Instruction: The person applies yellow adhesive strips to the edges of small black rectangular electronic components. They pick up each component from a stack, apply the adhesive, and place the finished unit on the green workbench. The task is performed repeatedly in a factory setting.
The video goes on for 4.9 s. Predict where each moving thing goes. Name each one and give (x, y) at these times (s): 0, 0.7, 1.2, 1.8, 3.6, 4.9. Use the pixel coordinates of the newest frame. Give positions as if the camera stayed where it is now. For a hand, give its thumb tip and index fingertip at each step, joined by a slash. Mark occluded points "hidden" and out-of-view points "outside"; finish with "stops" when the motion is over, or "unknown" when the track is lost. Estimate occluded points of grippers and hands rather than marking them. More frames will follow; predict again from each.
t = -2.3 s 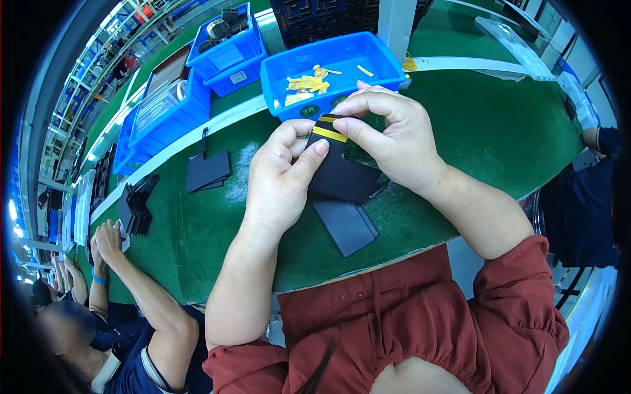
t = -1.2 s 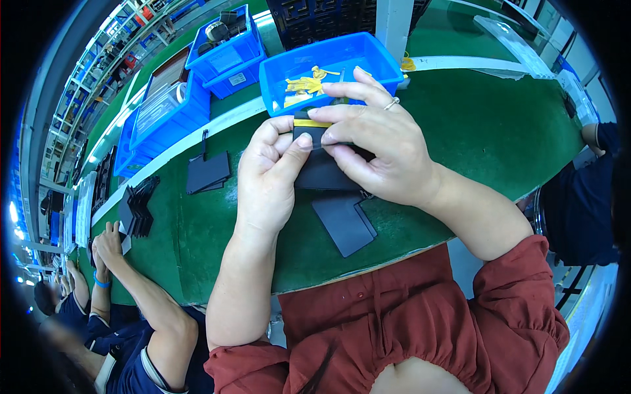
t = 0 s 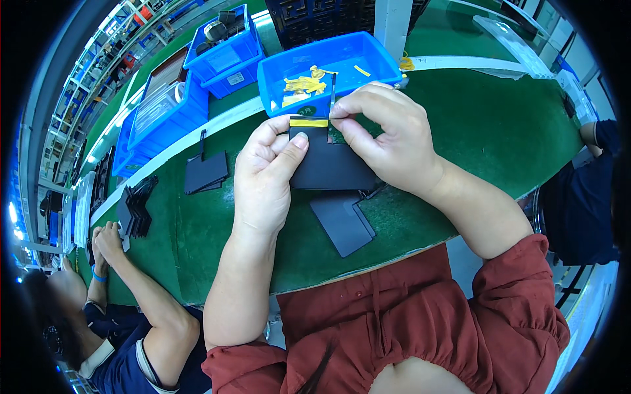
black L-shaped component: (328, 164) (320, 165) (205, 171) stops
black L-shaped component: (342, 223) (342, 223) (342, 223) (342, 223) (339, 184) (320, 182)
sheet of yellow adhesive strips: (332, 103) (330, 131) (334, 127) (326, 141) (333, 141) (325, 125)
left hand: (303, 135)/(303, 114) (295, 140)/(286, 122) (193, 131)/(187, 125) (307, 144)/(305, 120) (324, 152)/(322, 142) (322, 137)/(315, 126)
right hand: (343, 119)/(341, 111) (338, 140)/(343, 131) (335, 137)/(334, 132) (331, 151)/(325, 146) (336, 135)/(333, 127) (349, 129)/(347, 119)

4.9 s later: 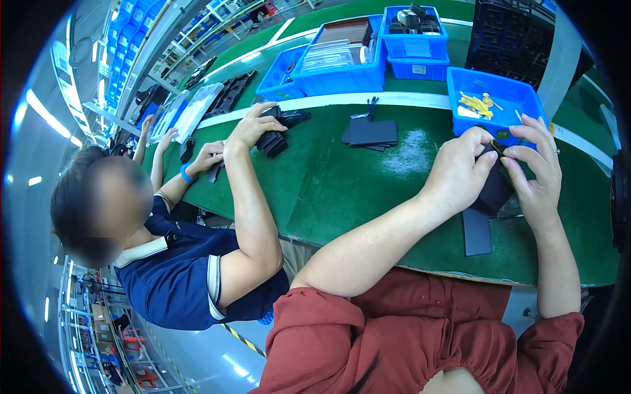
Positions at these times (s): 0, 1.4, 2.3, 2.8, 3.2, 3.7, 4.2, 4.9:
black L-shaped component: (493, 187) (497, 181) (495, 180) (374, 121) (371, 128) stops
left hand: (492, 155)/(488, 144) (488, 154)/(488, 139) (492, 162)/(487, 141) (355, 91)/(355, 91) (460, 138)/(455, 122) (455, 153)/(455, 149) (441, 162)/(452, 149) (444, 160)/(449, 149)
right hand: (511, 160)/(514, 152) (517, 152)/(520, 146) (508, 155)/(511, 153) (498, 167)/(499, 164) (496, 166)/(491, 163) (492, 165)/(486, 159) (490, 169)/(485, 161) (487, 176)/(483, 167)

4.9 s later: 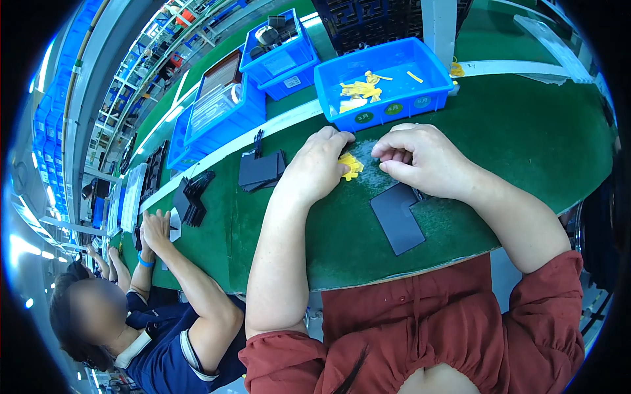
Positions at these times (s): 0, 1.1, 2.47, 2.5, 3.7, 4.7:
pile of yellow backing scraps: (350, 165) (348, 177) (370, 85) (370, 85) hidden hidden
left hand: (344, 165)/(344, 151) (342, 178)/(341, 167) (343, 125)/(343, 119) (341, 110)/(341, 103) (283, 170)/(245, 145) (283, 142)/(264, 124)
right hand: (388, 164)/(381, 157) (390, 171)/(381, 163) (385, 176)/(379, 171) (386, 177)/(380, 171) (388, 187)/(383, 183) (525, 88)/(525, 82)

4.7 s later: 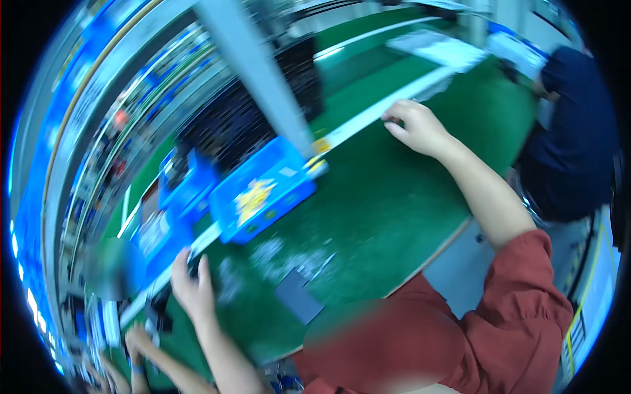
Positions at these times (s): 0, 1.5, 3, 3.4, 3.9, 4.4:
black L-shaped component: hidden hidden hidden hidden (269, 290) (301, 295)
stack of black components: (509, 71) (497, 81) (358, 253) (363, 258) (253, 307) (288, 304)
left hand: (205, 261)/(188, 250) (404, 291)/(401, 246) (386, 253)/(328, 201) (389, 259)/(338, 201) (268, 273)/(280, 256) (304, 283)/(300, 264)
right hand: (393, 126)/(392, 120) (510, 93)/(509, 74) (392, 199)/(374, 197) (406, 199)/(381, 196) (370, 188)/(349, 181) (298, 113)/(291, 113)

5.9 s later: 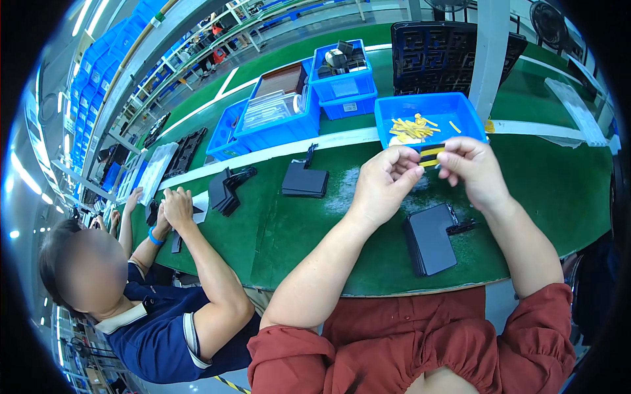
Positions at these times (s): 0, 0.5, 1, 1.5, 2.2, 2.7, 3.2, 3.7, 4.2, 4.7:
black L-shaped component: (433, 237) (433, 237) (433, 237) (433, 237) (441, 243) (441, 220) (442, 213) stops
sheet of yellow adhesive strips: (431, 157) (430, 181) (439, 153) (437, 158) (444, 145) (465, 131) (441, 164) stops
left hand: (418, 171)/(416, 160) (422, 180)/(419, 166) (389, 181)/(387, 176) (379, 186)/(379, 181) (444, 265)/(441, 191) (449, 228)/(449, 185) (433, 187)/(435, 169) stops
right hand: (443, 151)/(440, 148) (432, 172)/(430, 169) (437, 155)/(434, 149) (435, 158)/(433, 152) (447, 149)/(446, 141) (468, 138)/(468, 127) (446, 166)/(443, 154) (445, 168)/(441, 161) stops

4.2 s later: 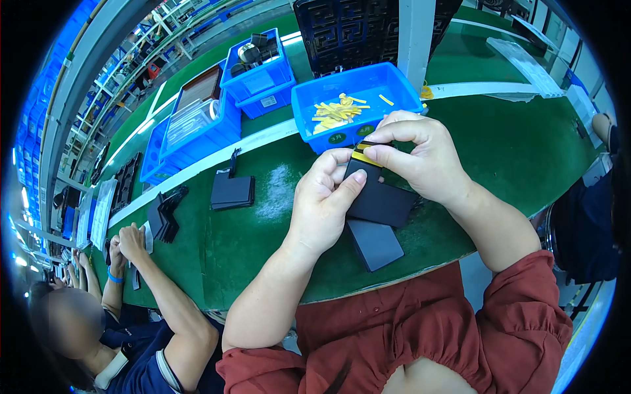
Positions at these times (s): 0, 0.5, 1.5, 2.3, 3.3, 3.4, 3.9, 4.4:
black L-shaped component: (378, 198) (379, 198) (385, 195) (368, 182) (365, 177) (364, 175) (232, 187) (232, 187)
sheet of yellow adhesive strips: (368, 150) (370, 150) (384, 124) (384, 143) (375, 141) (376, 145) (370, 143) (358, 159)
left hand: (362, 170)/(364, 156) (364, 172)/(364, 156) (365, 174)/(361, 153) (357, 170)/(349, 135) (355, 170)/(339, 146) (353, 169)/(337, 144) (216, 151)/(204, 148) (335, 165)/(335, 147)
right hand: (371, 151)/(366, 142) (372, 150)/(367, 141) (394, 140)/(392, 137) (387, 156)/(385, 150) (374, 149)/(375, 137) (375, 154)/(377, 144) (365, 155)/(369, 154) (361, 169)/(356, 169)

